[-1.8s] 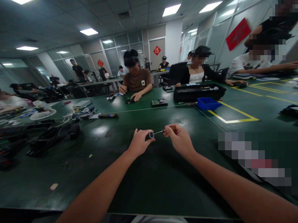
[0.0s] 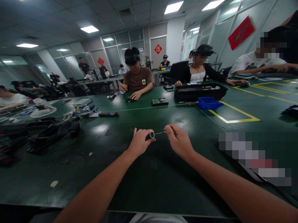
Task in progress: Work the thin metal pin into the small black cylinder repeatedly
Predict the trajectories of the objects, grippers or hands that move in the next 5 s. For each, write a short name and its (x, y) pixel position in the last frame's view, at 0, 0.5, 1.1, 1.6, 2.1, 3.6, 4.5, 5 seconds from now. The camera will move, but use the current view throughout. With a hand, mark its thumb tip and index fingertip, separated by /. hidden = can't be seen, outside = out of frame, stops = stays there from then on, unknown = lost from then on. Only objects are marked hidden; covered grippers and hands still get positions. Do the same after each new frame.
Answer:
right hand: (167, 127)/(164, 132) (172, 122)/(169, 126) (167, 125)/(165, 128) (168, 125)/(165, 127) (165, 126)/(164, 130) (166, 125)/(165, 128) (171, 123)/(169, 127) (169, 124)/(166, 127)

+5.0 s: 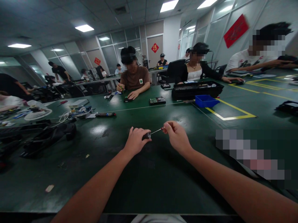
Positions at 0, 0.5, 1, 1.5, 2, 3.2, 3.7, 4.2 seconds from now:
small black cylinder: (147, 136) (148, 137) (146, 135) (151, 137) (150, 135) hidden (24, 163) (35, 156)
thin metal pin tool with red handle: (160, 129) (161, 132) (162, 129) (165, 126) (165, 126) (160, 130) (158, 131) (164, 130)
small round end cap: (149, 136) (151, 136) (159, 140) (159, 140) hidden hidden hidden hidden
left hand: (150, 140)/(151, 132) (150, 140)/(151, 133) (150, 138)/(149, 133) (158, 139)/(158, 139) (156, 137)/(156, 138) unknown
right hand: (166, 123)/(163, 127) (164, 126)/(162, 128) (167, 124)/(165, 126) (171, 121)/(169, 123) (170, 122)/(168, 123) (166, 125)/(164, 127) (163, 124)/(161, 126) (169, 123)/(168, 127)

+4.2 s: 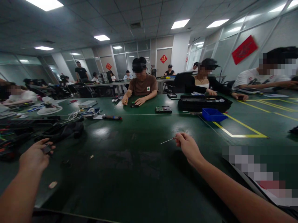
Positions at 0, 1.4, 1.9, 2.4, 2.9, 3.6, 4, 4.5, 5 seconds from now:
small black cylinder: (47, 150) (152, 144) (152, 144) (154, 143) (153, 144) (153, 144) (153, 145) (153, 146) (151, 143)
left hand: (54, 145)/(54, 140) (154, 148)/(157, 140) (155, 148)/(158, 139) (156, 147)/(159, 139) (156, 148)/(158, 140) (157, 149)/(159, 140) (156, 150)/(158, 140) (157, 150)/(159, 140) (155, 147)/(156, 137)
right hand: (176, 133)/(174, 137) (172, 136)/(169, 137) (172, 138)/(169, 140) (176, 133)/(174, 137) (175, 133)/(172, 136) (174, 134)/(171, 136) (169, 137)/(170, 141) (171, 137)/(169, 141) (172, 135)/(170, 136)

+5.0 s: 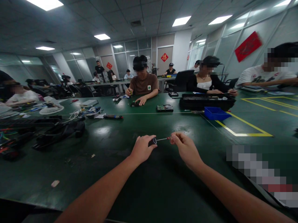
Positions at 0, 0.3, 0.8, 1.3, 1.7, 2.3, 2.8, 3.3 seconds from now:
small black cylinder: (153, 142) (153, 143) (154, 143) (153, 144) (154, 145) (153, 141) (157, 147) (135, 136)
thin metal pin tool with red handle: (166, 139) (169, 140) (167, 139) (168, 139) (169, 142) (172, 137) stops
small round end cap: hidden hidden (157, 143) (157, 144) (158, 145) (160, 147) (160, 150) hidden
left hand: (157, 146)/(158, 136) (155, 146)/(158, 138) (157, 147)/(159, 138) (157, 148)/(159, 139) (158, 149)/(160, 140) (157, 145)/(157, 137) (161, 151)/(161, 147) (140, 130)/(142, 131)
right hand: (173, 134)/(171, 135) (177, 131)/(175, 136) (173, 134)/(170, 137) (177, 133)/(174, 135) (174, 135)/(171, 138) (179, 133)/(176, 135) stops

